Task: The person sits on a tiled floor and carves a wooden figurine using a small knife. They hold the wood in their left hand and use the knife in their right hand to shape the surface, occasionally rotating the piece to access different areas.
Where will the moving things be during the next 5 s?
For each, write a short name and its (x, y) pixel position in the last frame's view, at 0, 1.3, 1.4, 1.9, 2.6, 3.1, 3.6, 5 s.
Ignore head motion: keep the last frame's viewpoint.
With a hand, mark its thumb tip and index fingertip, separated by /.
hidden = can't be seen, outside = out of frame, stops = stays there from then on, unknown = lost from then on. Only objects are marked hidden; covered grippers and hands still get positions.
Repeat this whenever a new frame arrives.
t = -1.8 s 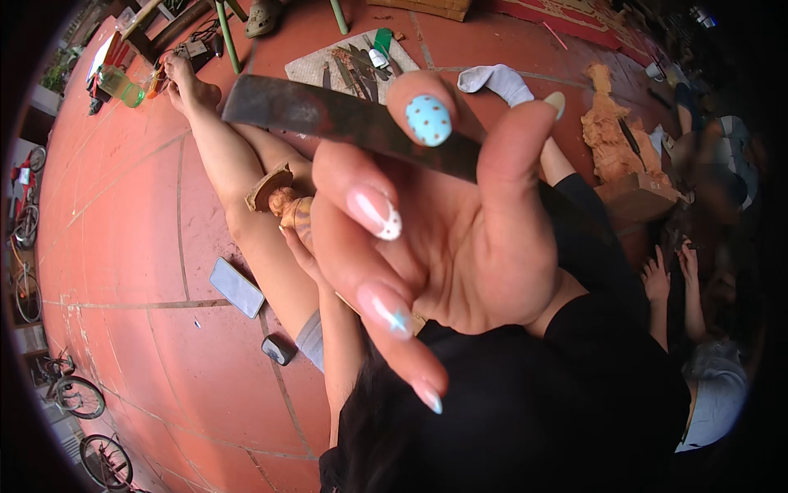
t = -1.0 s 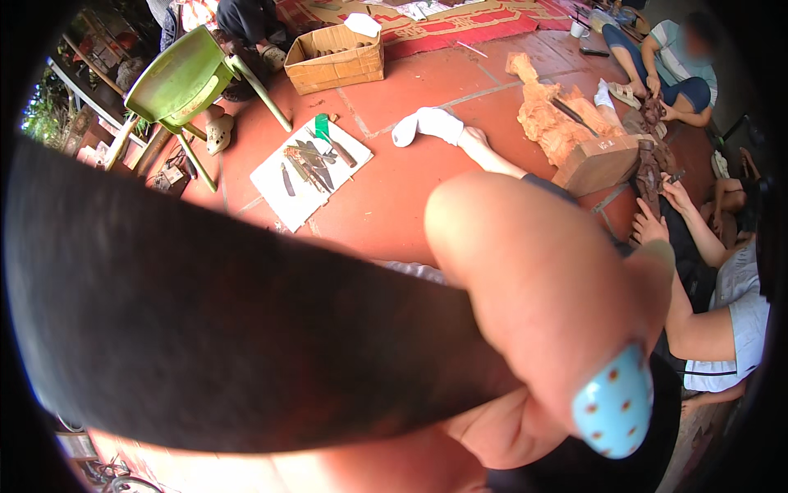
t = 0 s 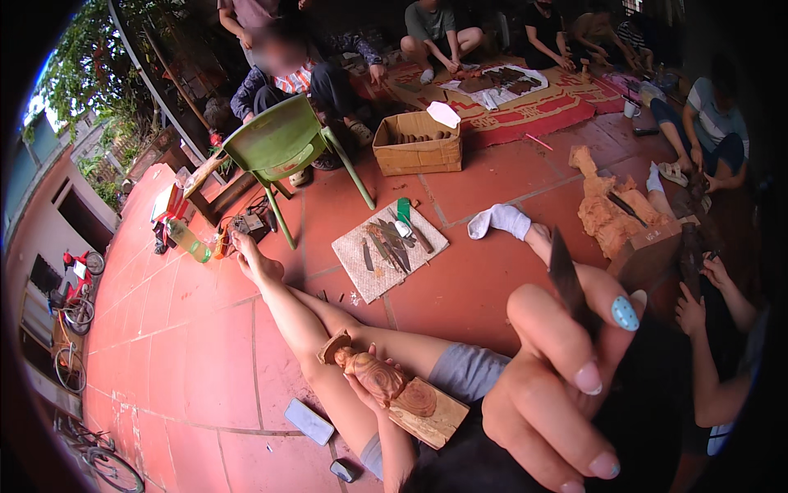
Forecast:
flat steel carving knife: (571, 286) (379, 408) (382, 409) (448, 397) (447, 416) (488, 403) (424, 339) (456, 290)
right hand: (647, 284)/(648, 296) (421, 283)/(356, 294) (424, 282)/(359, 294) (452, 263)/(380, 278) (454, 260)/(378, 285) (463, 255)/(387, 284) (476, 245)/(401, 278) (363, 325)/(385, 271)

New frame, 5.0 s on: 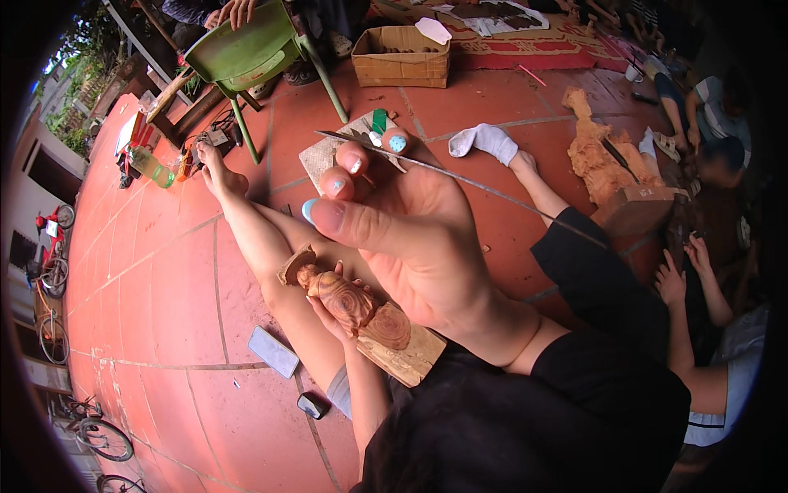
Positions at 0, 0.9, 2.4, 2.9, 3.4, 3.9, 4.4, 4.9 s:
flat steel carving knife: (462, 180) (418, 217) (415, 283) (426, 306) (420, 317) (416, 302) (388, 263) (409, 290)
right hand: (323, 225)/(359, 147) (371, 215)/(361, 226) (376, 299)/(364, 291) (386, 315)/(373, 307) (378, 317)/(366, 309) (378, 315)/(369, 306) (346, 291)/(346, 273) (371, 299)/(368, 290)

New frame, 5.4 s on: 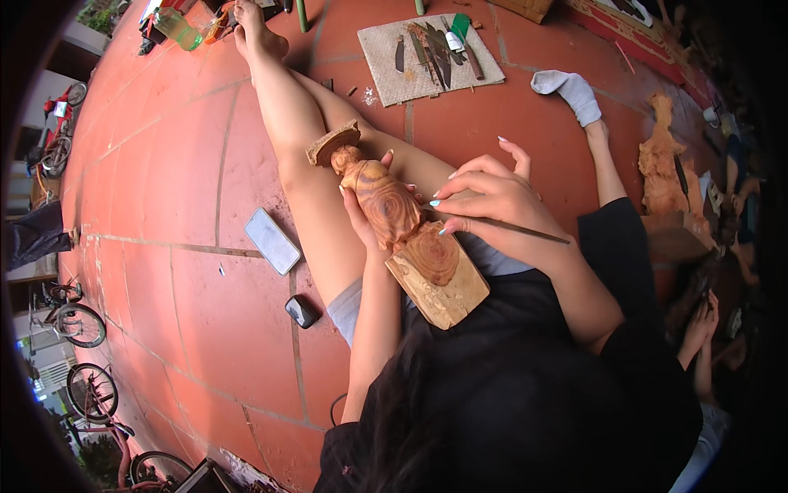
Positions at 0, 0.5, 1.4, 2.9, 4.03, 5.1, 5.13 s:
carved wooden figurine: (399, 224) (397, 222) (386, 232) (374, 239) (397, 222) (412, 214) (412, 214)
flat steel carving knife: (495, 223) (499, 235) (468, 243) (490, 224) (473, 221) (483, 273) (484, 267)
left hand: (337, 185)/(386, 156) (333, 191)/(387, 154) (332, 207)/(375, 170) (332, 207)/(382, 173) (333, 186)/(389, 155) (363, 177)/(407, 165) (364, 177)/(407, 165)
right hand: (452, 227)/(443, 205) (442, 235)/(433, 213) (430, 241)/(417, 221) (435, 247)/(426, 230) (421, 211)/(415, 195) (440, 244)/(430, 226) (442, 245)/(432, 227)

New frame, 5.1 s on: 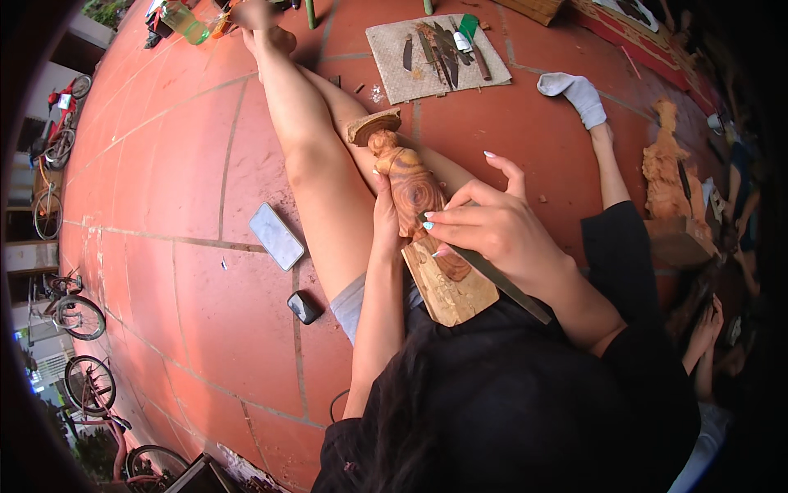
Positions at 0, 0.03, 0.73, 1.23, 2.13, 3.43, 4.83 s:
flat steel carving knife: (490, 272) (491, 267) (498, 249) (522, 218) (479, 211) (508, 241) (476, 76)
left hand: (370, 174)/(415, 163) (372, 173)/(415, 163) (377, 173)/(416, 164) (376, 171)/(415, 162) (372, 170)/(412, 159) (388, 169)/(418, 162) (395, 175)/(424, 166)
right hand: (448, 242)/(438, 224) (449, 243)/(440, 225) (457, 230)/(453, 214) (460, 218)/(458, 203) (448, 191)/(433, 174) (470, 236)/(461, 222) (503, 53)/(459, 73)

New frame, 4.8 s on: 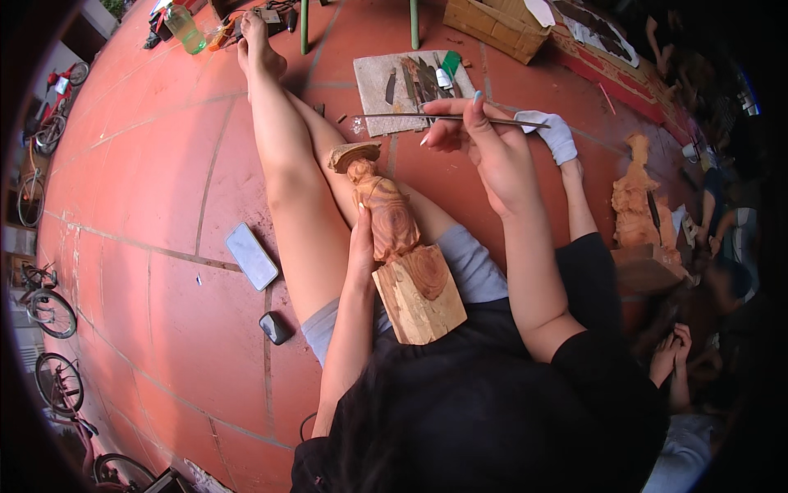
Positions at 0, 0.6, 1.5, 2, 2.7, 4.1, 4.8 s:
carved wooden figurine: (396, 240) (354, 190) (330, 217) (334, 280) (331, 290) (316, 283) (315, 267)
flat steel carving knife: (451, 117) (448, 72) (441, 128) (556, 271) (498, 238) (391, 234) (384, 236)
left hand: (371, 205)/(398, 197) (349, 211)/(351, 168) (332, 248)/(300, 196) (341, 313)/(240, 247) (318, 336)/(247, 253) (252, 335)/(183, 286) (265, 316)/(189, 267)
right hand: (475, 98)/(436, 113) (506, 90)/(447, 88) (451, 153)/(414, 144) (587, 295)/(517, 270) (589, 181)/(527, 239) (348, 269)/(348, 241) (342, 272)/(338, 244)

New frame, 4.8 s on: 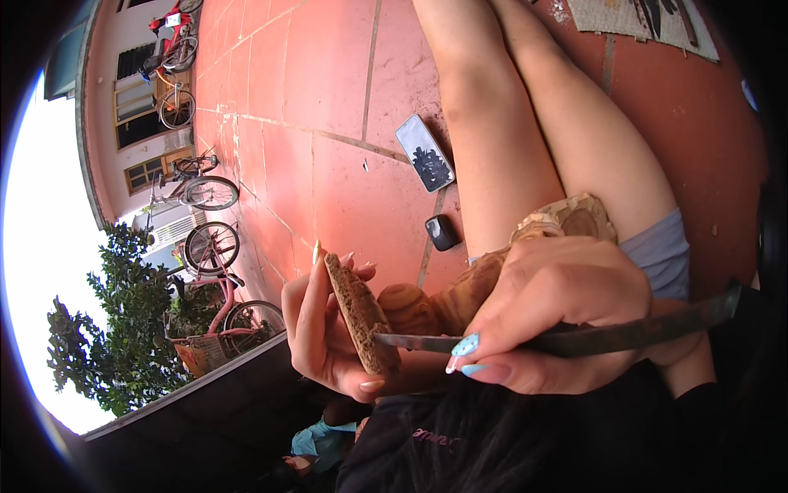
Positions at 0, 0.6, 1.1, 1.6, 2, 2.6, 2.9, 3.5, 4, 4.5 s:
carved wooden figurine: (468, 296) (479, 295) (423, 327) (433, 369) (477, 397) (614, 173) (639, 145) (647, 191) (503, 168) (538, 157)
flat steel carving knife: (560, 343) (579, 391) (560, 290) (626, 188) (657, 165) (695, 147) (740, 143) (720, 192) (697, 230) (660, 232)
left hand: (368, 403)/(309, 261) (393, 405)/(319, 260) (437, 341)/(335, 233) (422, 359)/(320, 245) (492, 418)/(286, 181) (612, 281)/(576, 160) (646, 280)/(597, 138) (671, 261)/(673, 166) (474, 187)/(518, 135) (493, 154)/(536, 125)
right hand: (482, 368)/(488, 346) (475, 383)/(488, 376) (540, 281)/(550, 264) (616, 162)/(574, 130) (586, 126)/(555, 139) (639, 87)/(603, 105) (697, 47)/(638, 30) unknown

